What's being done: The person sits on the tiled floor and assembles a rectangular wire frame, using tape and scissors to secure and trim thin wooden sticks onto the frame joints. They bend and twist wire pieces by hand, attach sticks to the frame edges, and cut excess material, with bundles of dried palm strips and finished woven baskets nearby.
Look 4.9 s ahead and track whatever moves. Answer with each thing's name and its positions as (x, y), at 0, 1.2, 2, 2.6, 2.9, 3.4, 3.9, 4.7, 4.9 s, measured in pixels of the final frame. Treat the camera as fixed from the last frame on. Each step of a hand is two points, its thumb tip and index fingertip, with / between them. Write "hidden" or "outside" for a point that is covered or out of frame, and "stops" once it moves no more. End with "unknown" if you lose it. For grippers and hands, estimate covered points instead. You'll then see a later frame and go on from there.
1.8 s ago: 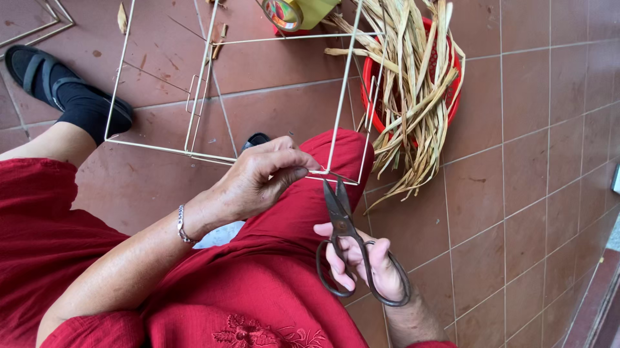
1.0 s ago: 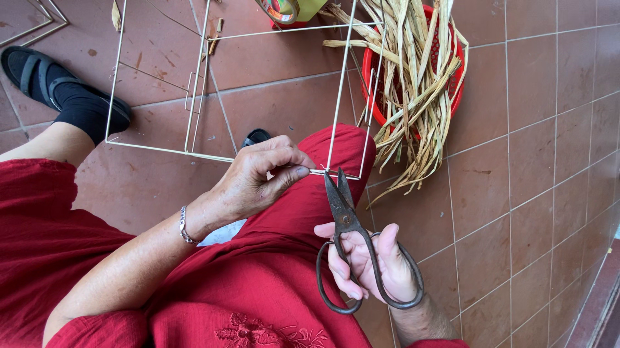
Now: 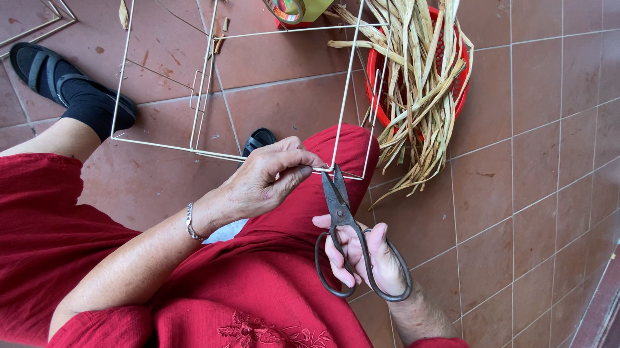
black metal scissors: (344, 218) (338, 222) (357, 213) (348, 192) (347, 188) (348, 184) (348, 180) (343, 182) (342, 182)
rectangular wire frame: (250, 82) (256, 83) (262, 85) (264, 87) (259, 85) (259, 82) (263, 87) (268, 87) (271, 89)
left hand: (311, 172)/(320, 165) (307, 174)/(317, 175) (302, 176)/(308, 179) (297, 178)/(306, 184) (304, 177)/(304, 177) (306, 168)/(309, 160) (305, 187)/(308, 176) (299, 188)/(303, 178) (301, 192)/(301, 179)
right hand: (387, 226)/(319, 219) (380, 232)/(317, 221) (389, 243)/(337, 202) (329, 184)/(341, 160) (328, 182)/(339, 162) (327, 181)/(339, 161) (328, 180)/(339, 161) (325, 183)/(336, 162) (323, 184)/(335, 163)

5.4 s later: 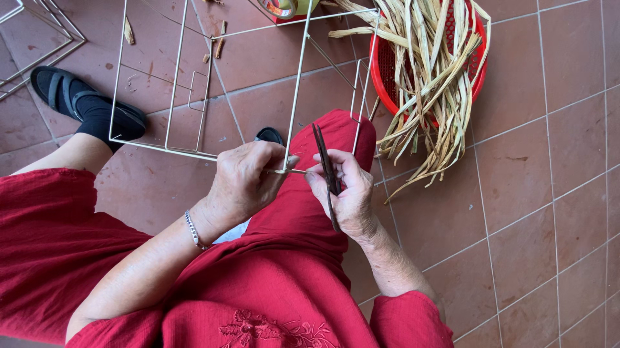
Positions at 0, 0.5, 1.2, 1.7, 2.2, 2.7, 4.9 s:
black metal scissors: (328, 178) (328, 177) (332, 172) (373, 165) (360, 134) (323, 110) (287, 121)
rectangular wire frame: (247, 75) (249, 77) (246, 73) (238, 74) (222, 51) (159, 60) (197, 65)
left hand: (292, 163)/(281, 156) (278, 185)/(296, 165) (261, 147)/(273, 135) (257, 161)/(253, 162) (143, 141)/(146, 164) (31, 137)/(47, 164) outside
right hand: (309, 175)/(321, 156) (308, 176)/(322, 155) (312, 172)/(324, 152) (352, 166)/(363, 147) (345, 135)/(345, 121) (318, 107)/(308, 101) (270, 123)/(272, 107)

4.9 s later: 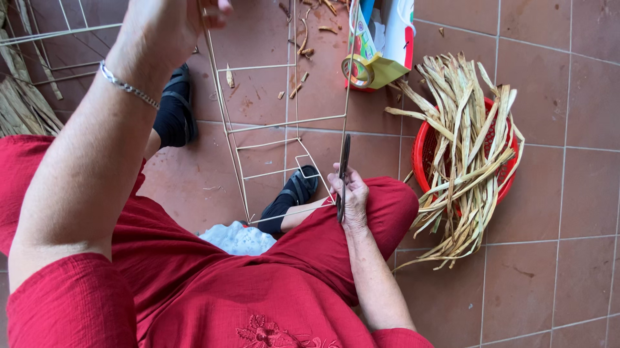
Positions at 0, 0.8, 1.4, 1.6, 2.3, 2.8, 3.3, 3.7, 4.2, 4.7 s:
black metal scissors: (344, 176) (341, 151) (340, 62) (336, 48) (342, 32) (344, 36) (335, 39) (317, 23) (262, 41) (236, 40)
rectangular wire frame: (281, 106) (288, 81) (299, 31) (292, 14) outside stops
rectangular wire frame: (68, 21) (68, 21) (68, 21) (68, 21) outside (51, 31) (69, 18) outside outside outside
left hand: outside (266, 165)/(256, 148) (254, 72)/(246, 62) (219, 35)/(213, 25) outside (134, 79)/(134, 75) (118, 94)/(102, 79) (85, 106)/(60, 103) (98, 170)/(96, 169) outside
right hand: (330, 173)/(334, 161) (327, 140)/(335, 127) (322, 46)/(328, 39) (317, 28)/(326, 22) (325, 19)/(344, 4) (326, 25)/(342, 10) (317, 35)/(333, 20) (295, 36)/(309, 20) (273, 14)/(252, 10) (236, 8)/(221, 13)

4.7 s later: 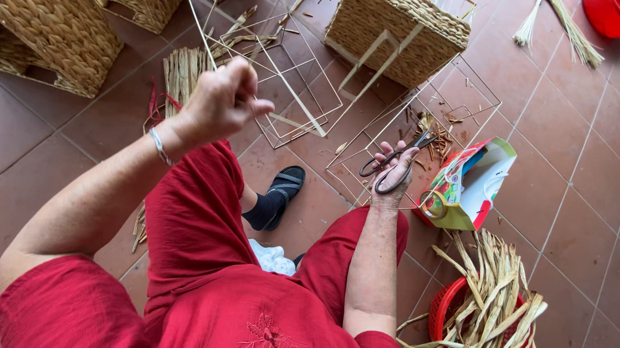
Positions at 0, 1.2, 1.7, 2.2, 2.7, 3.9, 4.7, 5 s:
black metal scissors: (403, 155) (374, 142) (362, 142) (373, 147) (393, 153) (395, 168) (374, 163) (350, 182)
rectangular wire frame: (310, 53) (84, 139) (73, 157) (62, 173) stops
rectangular wire frame: (279, 87) (279, 87) (279, 87) (279, 87) (283, 85) (220, 118) (214, 150) (237, 158)
left hand: (269, 108)/(247, 92) outside unknown
right hand: (424, 143)/(402, 135) (384, 125)/(369, 125) (371, 123)/(359, 124) (378, 135)/(367, 132) (395, 146)/(388, 144) (394, 165)/(387, 156) (363, 168)/(361, 147) (333, 186)/(340, 169)

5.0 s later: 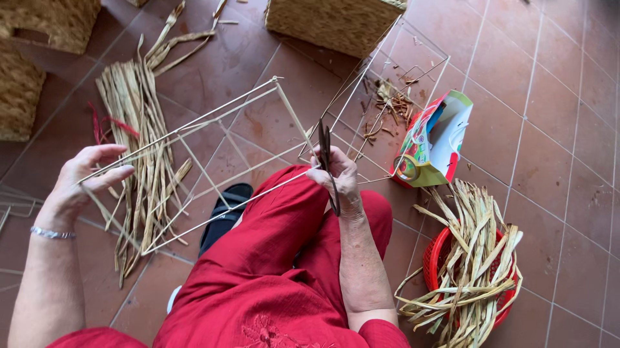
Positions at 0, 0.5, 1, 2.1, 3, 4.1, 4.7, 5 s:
black metal scissors: (326, 166) (290, 197) (279, 211) (294, 209) stops
rectangular wire frame: (208, 164) (248, 168) (243, 158) (245, 160) (242, 159) (246, 160) stops
left hand: (141, 164)/(136, 141) (165, 156)/(163, 144) (222, 150)/(210, 151) (223, 155)/(229, 143) (223, 164)/(220, 145) (224, 149)/(223, 143) (227, 140)/(236, 140) (227, 143)/(232, 149)
right hand: (311, 173)/(315, 155) (282, 204)/(286, 190) (277, 216)/(274, 200) (283, 215)/(288, 200) stops

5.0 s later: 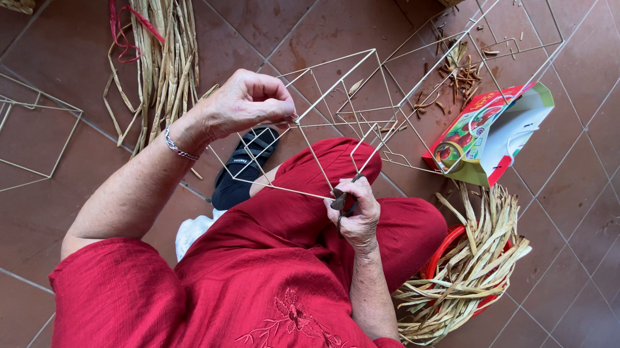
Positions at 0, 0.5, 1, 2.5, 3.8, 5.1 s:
black metal scissors: (343, 200) (343, 199) (341, 200) (341, 200) (338, 205) (428, 213)
left hand: (289, 108)/(292, 115) (284, 134)/(295, 116) (282, 134)/(276, 132) (290, 132)/(286, 120) (264, 83)/(268, 81) unknown
right hand: (326, 201)/(340, 188) (327, 200)/(340, 189) (328, 201)/(339, 189) (329, 200)/(339, 190) (329, 207)/(337, 195) (415, 204)/(428, 195)

